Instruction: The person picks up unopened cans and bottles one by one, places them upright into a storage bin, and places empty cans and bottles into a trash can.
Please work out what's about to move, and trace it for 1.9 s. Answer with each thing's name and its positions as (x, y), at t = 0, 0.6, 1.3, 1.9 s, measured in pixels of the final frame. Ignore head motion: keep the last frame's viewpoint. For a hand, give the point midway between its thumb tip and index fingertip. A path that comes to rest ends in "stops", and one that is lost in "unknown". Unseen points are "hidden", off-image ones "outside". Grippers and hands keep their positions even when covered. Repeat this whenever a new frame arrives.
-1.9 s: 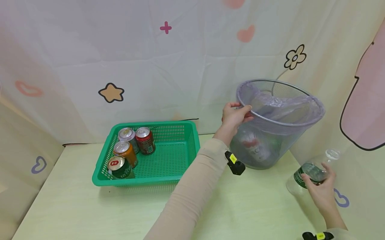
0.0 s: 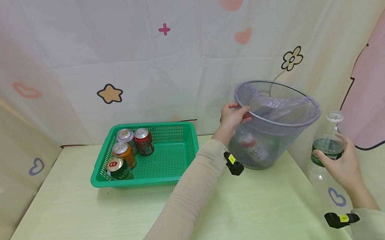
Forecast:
clear plastic bottle with green label: (327, 152) (331, 140) (331, 122) (336, 105)
right hand: (319, 140) (323, 130) (320, 113) (324, 96)

